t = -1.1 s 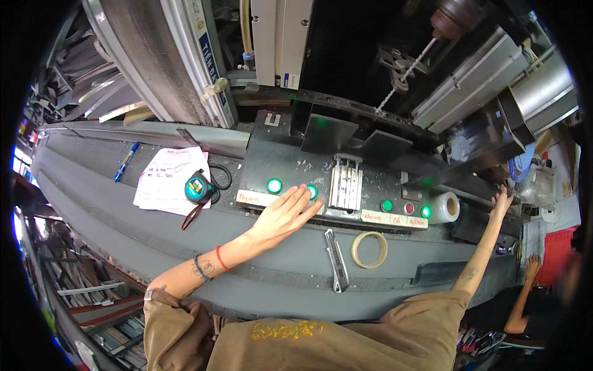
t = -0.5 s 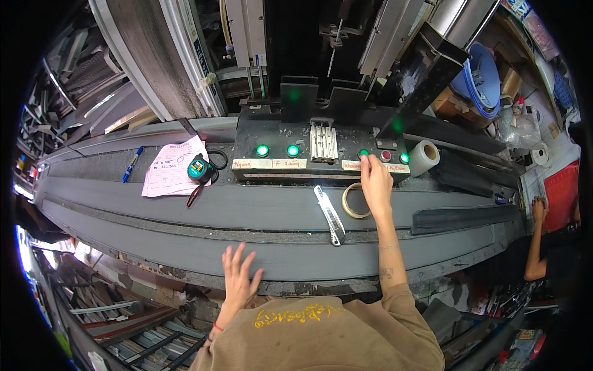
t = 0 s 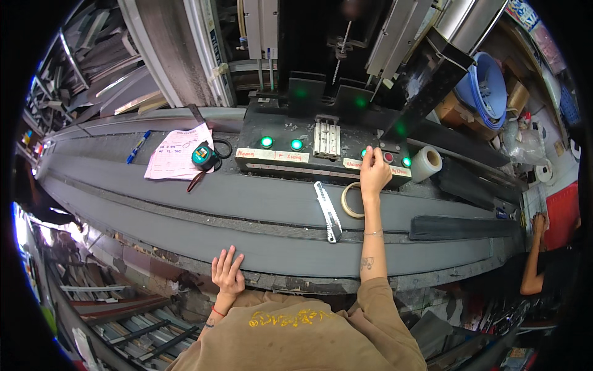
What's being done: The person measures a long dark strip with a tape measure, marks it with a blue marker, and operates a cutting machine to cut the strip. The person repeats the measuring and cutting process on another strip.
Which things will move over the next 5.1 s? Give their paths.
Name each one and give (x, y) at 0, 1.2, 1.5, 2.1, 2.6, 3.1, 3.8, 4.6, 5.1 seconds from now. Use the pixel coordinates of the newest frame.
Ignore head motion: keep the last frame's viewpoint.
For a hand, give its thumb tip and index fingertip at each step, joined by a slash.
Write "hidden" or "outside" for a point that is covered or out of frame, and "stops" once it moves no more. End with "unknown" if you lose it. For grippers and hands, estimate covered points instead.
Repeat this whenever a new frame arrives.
right hand: (368, 149)/(370, 160) (367, 155)/(369, 158) (367, 156)/(368, 158) (368, 157)/(369, 157) (368, 158)/(369, 156) (368, 159)/(368, 155) (368, 159)/(368, 156) (367, 155)/(368, 155) (365, 161)/(369, 154)

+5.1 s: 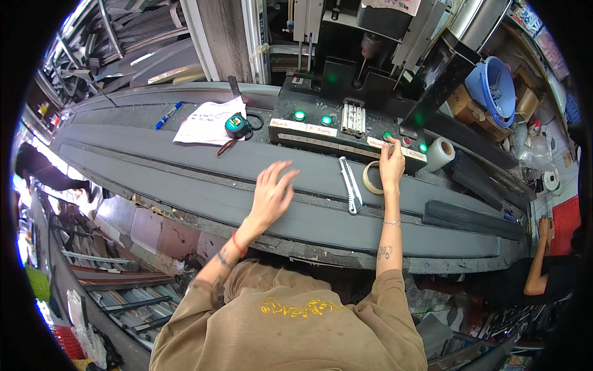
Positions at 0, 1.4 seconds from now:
left hand: (288, 187)/(294, 171) (336, 173)/(337, 156)
right hand: (385, 145)/(389, 140) (419, 150)/(418, 152)

